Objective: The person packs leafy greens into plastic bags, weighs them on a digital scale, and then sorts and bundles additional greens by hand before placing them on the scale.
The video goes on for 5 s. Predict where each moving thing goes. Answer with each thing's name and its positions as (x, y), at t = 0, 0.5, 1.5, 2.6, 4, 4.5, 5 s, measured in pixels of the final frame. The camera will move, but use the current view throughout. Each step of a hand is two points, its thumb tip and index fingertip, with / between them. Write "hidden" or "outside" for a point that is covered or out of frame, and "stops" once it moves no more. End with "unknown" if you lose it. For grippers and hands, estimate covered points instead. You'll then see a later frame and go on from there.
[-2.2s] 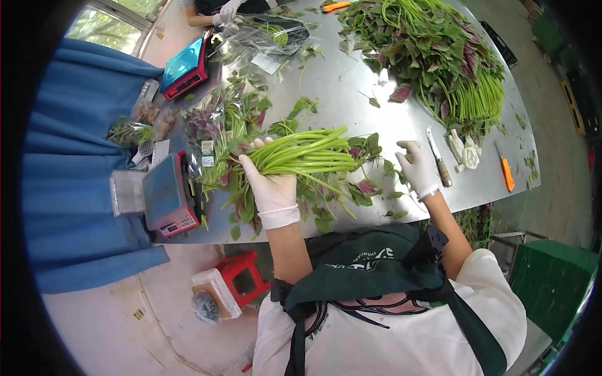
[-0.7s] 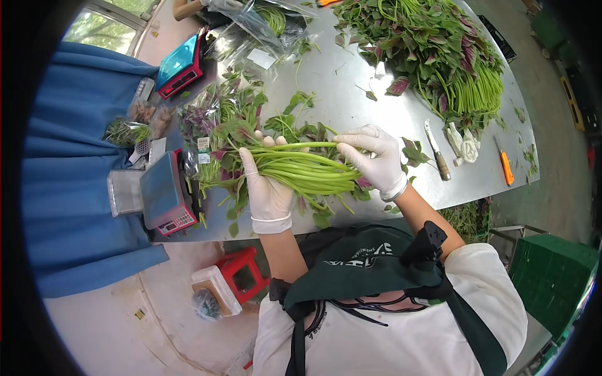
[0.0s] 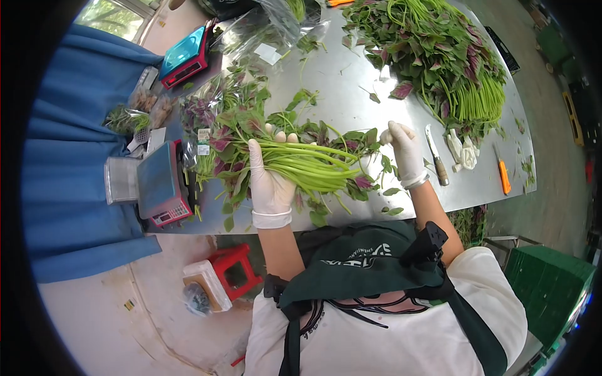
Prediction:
bunch of amaranth greens: (282, 158) (290, 144) (303, 137) (290, 138) (279, 138) (291, 134) (295, 134)
left hand: (248, 144)/(267, 128) (285, 135)/(307, 122) (365, 166)/(373, 148) (323, 139)/(324, 126) (315, 146)/(323, 149) (336, 150)/(340, 157) (334, 155)/(338, 164)
right hand: (389, 128)/(380, 131) (328, 204)/(323, 149) (347, 176)/(346, 154) (356, 158)/(357, 123) (329, 198)/(331, 173) (331, 183)/(336, 165) (347, 121)/(345, 89)

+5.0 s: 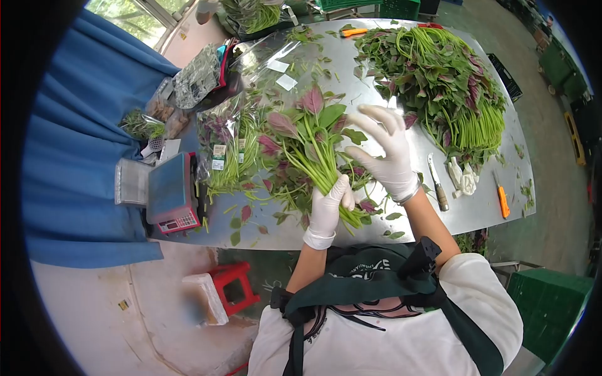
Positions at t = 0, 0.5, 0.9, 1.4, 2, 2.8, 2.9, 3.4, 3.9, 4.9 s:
bunch of amaranth greens: (310, 155) (309, 154) (294, 162) (286, 167) (301, 167) (311, 158) (312, 158) (311, 156) (313, 161) (324, 155)
single leafy amaranth stalk: hidden hidden hidden hidden hidden (344, 155) (348, 154) (377, 153) (443, 106) hidden
left hand: (343, 175)/(347, 184) (325, 166)/(339, 179) (314, 165)/(325, 177) (303, 167)/(315, 174) (325, 176)/(337, 181) (336, 182)/(340, 193) (341, 184)/(344, 192) (344, 186)/(344, 189) (339, 187)/(341, 188) (354, 188)/(359, 187)
right hand: (356, 146)/(356, 118) (365, 162)/(366, 157) (358, 211)/(359, 207) (403, 215)/(407, 213) (373, 164)/(371, 164) (349, 183)/(346, 176) (345, 179)/(340, 172) (359, 155)/(355, 156) (477, 108)/(467, 100) (356, 176)/(359, 174)

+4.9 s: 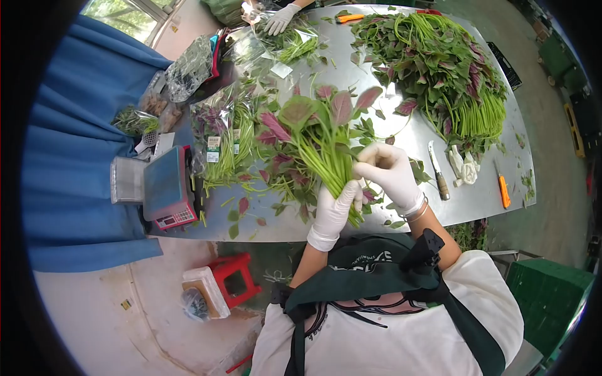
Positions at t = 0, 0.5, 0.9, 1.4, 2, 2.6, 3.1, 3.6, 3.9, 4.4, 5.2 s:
bunch of amaranth greens: (322, 146) (282, 158) (316, 141) (342, 133) (333, 165) (333, 173) (330, 174) (331, 170) (331, 170) (334, 175) (321, 164)
leafy amaranth sprig: hidden hidden hidden hidden hidden hidden hidden hidden (348, 156) (404, 143) hidden
left hand: (354, 180)/(359, 178) (296, 162)/(305, 163) (354, 174)/(351, 180) (367, 191)/(354, 178) (366, 219)/(389, 213) (383, 189)/(376, 205) (384, 195)/(375, 206) (384, 191)/(377, 202) (381, 190)/(375, 199) (376, 186)/(374, 199) (334, 179)/(339, 195)
right hand: (357, 167)/(360, 165) (393, 212)/(395, 206) (355, 172)/(353, 159) (355, 171)/(348, 164) (372, 180)/(352, 173) (351, 182)/(355, 156) (363, 178)/(356, 166) (361, 169)/(363, 160) (352, 175)/(365, 163) (416, 140)/(416, 137) (377, 155)/(371, 151)

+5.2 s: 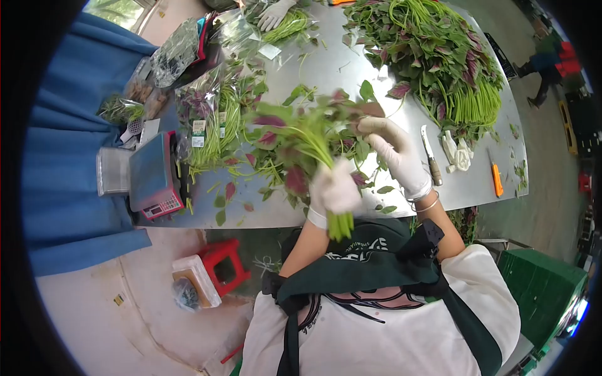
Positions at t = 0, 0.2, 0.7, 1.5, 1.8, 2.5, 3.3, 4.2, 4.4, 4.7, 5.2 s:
bunch of amaranth greens: (310, 146) (328, 146) (341, 107) (339, 126) (353, 143) (329, 149) (368, 120) (356, 114) (331, 121) (333, 131) (318, 127)
left hand: (325, 161)/(330, 179) (359, 173)/(357, 195) (372, 205)/(381, 175) (250, 127)/(280, 105) (250, 117)/(288, 95) (226, 130)/(255, 107) (286, 145)/(279, 145) (263, 163)/(267, 168) (231, 151)/(233, 157) (275, 147)/(279, 148) (289, 147)/(299, 151)
right hand: (372, 137)/(365, 133) (367, 150)/(349, 175) (367, 151)/(360, 154) (434, 121)/(438, 135) (439, 128)/(444, 144) (442, 126)/(443, 142) (441, 130)/(440, 141) (411, 143)/(407, 154) (396, 155)/(393, 164) (359, 182)/(362, 186) (353, 170)/(353, 177)

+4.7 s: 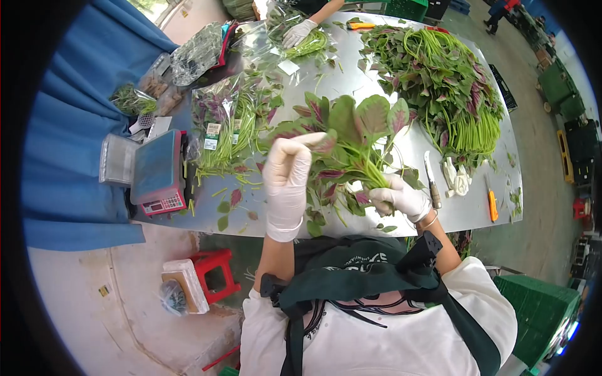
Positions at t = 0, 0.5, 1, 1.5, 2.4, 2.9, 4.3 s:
bunch of amaranth greens: (353, 146) (337, 142) (321, 150) (331, 153) (347, 167) (342, 160) (343, 159)
left hand: (308, 150)/(311, 151) (319, 153)/(326, 158) (349, 201)/(342, 199) (342, 203)/(337, 195) (301, 167)/(301, 156) (430, 262)/(432, 220) (429, 270)/(438, 240)
right hand: (372, 194)/(374, 198) (365, 184)/(364, 191) (356, 161)/(344, 167) (350, 178)/(346, 182) (355, 194)/(347, 193) (339, 200)/(335, 201) (339, 199)/(341, 202)

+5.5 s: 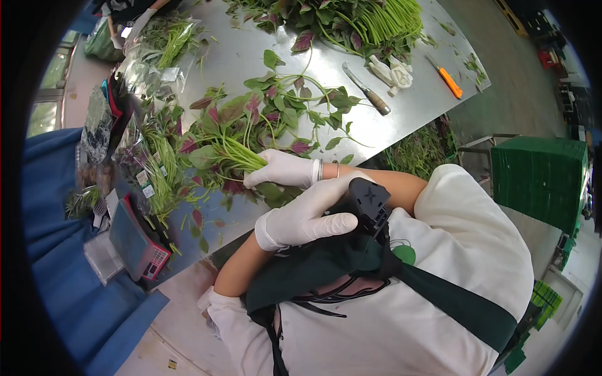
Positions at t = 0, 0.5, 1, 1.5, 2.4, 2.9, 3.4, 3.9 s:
bunch of amaranth greens: (226, 146) (228, 145) (227, 147) (226, 147) (225, 147) (224, 148) (225, 146) (231, 130)
left hand: (359, 227)/(373, 198) (377, 222)/(387, 192) (386, 226)/(388, 191) (362, 186)/(376, 167) (373, 222)/(396, 162) (365, 201)/(368, 134) (376, 203)/(369, 174) (210, 180)/(215, 179)
right hand: (247, 184)/(254, 184) (245, 186)/(251, 186) (246, 189)/(249, 190) (248, 195)/(254, 194) (248, 190)/(253, 189) (250, 196)/(253, 193) (248, 186)/(254, 187) (251, 162)/(251, 164)

